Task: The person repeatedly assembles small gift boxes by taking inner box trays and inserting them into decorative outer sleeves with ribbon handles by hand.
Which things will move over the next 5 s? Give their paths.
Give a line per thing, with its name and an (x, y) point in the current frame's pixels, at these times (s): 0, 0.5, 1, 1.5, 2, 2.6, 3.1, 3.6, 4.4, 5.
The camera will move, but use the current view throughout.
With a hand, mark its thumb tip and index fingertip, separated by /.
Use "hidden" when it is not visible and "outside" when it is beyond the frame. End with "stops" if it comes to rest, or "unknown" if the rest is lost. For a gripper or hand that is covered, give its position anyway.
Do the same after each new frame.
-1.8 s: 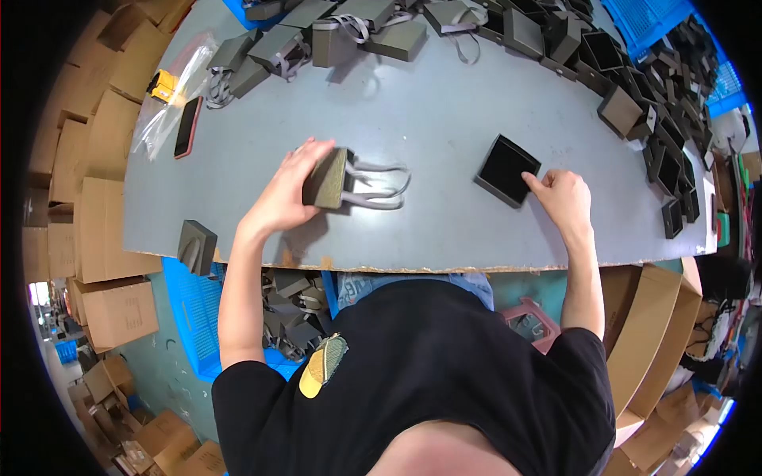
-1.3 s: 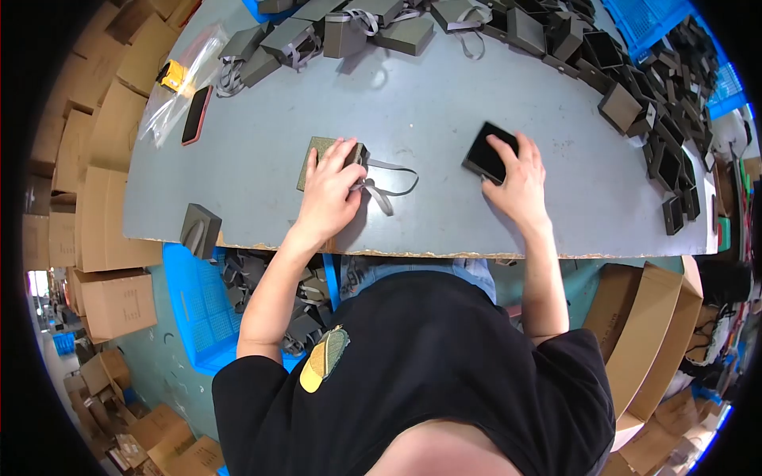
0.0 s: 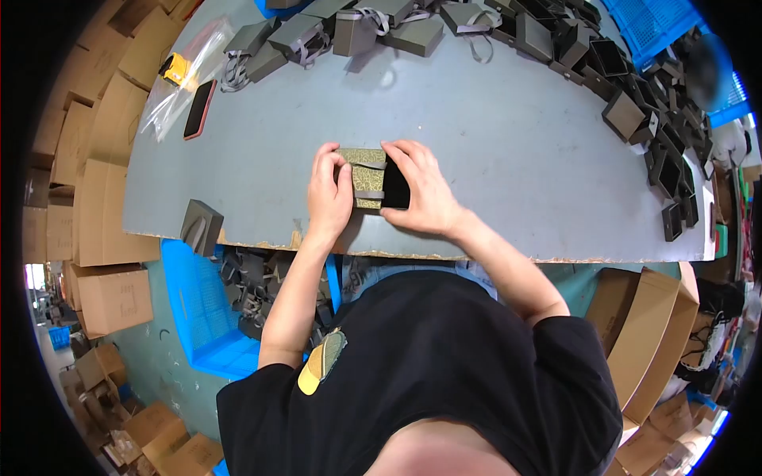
olive-gold sleeve with ribbon handles: (363, 178) (297, 251) hidden hidden hidden hidden hidden hidden hidden hidden
olive-gold sleeve with ribbon handles: (295, 35) (295, 35) (295, 35) (302, 32) (319, 87) (347, 133) (358, 150) (391, 155) (413, 167) (410, 192)
black inner box tray: (533, 37) (533, 37) (524, 29) (518, 148) (496, 172) (500, 200) (428, 132) (443, 143) (471, 172) hidden
left hand: (348, 166)/(342, 161) (306, 292)/(296, 221) (298, 59)/(277, 28) (302, 43)/(299, 24) (299, 106)/(297, 108) (329, 103)/(335, 95) (344, 135)/(350, 130) (369, 132)/(382, 125) (393, 141)/(404, 135) (417, 190)/(415, 159)
right hand: (389, 203)/(386, 142) (416, 139)/(413, 104) (521, 54)/(512, 27) (535, 159)/(539, 135) (516, 193)/(478, 169) (487, 232)/(510, 186) (430, 174)/(446, 100) (465, 175)/(443, 103) (474, 202)/(473, 140) (410, 190)/(427, 142)

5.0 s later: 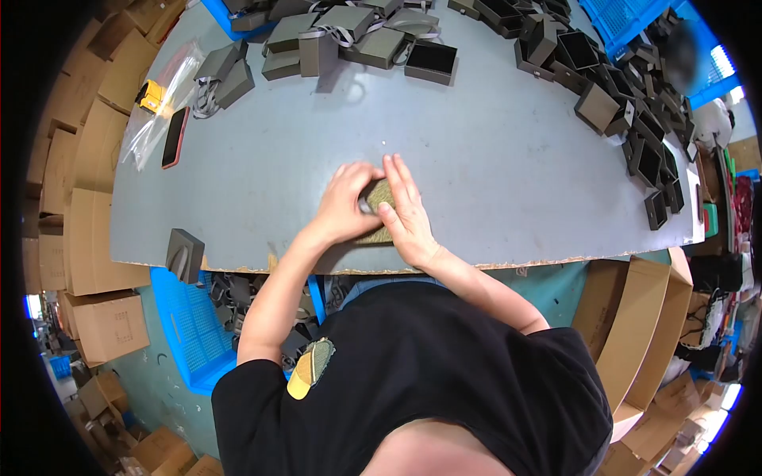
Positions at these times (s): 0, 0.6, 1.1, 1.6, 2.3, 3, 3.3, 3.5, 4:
black inner box tray: (431, 61) (425, 58) (467, 155) (469, 173) (469, 173) (462, 168) (433, 203) (372, 240) (362, 214)
olive-gold sleeve with ribbon handles: (318, 54) (318, 54) (344, 38) (327, 180) (308, 195) (314, 193) (320, 201) (312, 216) (323, 214)
olive-gold sleeve with ribbon handles: (375, 48) (375, 48) (375, 48) (373, 134) (439, 71) (427, 79) stops
left hand: (383, 207)/(379, 176) (259, 268)/(260, 207) (322, 94)/(324, 60) (325, 210)/(336, 163) (313, 229)/(324, 169) (284, 175)/(281, 158) (284, 186)/(295, 165) (276, 205)/(285, 182) (288, 204)/(295, 183)
right hand: (375, 209)/(388, 159) (426, 68)/(419, 50) (462, 176)/(480, 146) (428, 177)/(397, 130) (441, 114)/(405, 85) (450, 192)/(477, 139) (436, 230)/(428, 176) (395, 263)/(349, 225) (373, 240)/(344, 191)

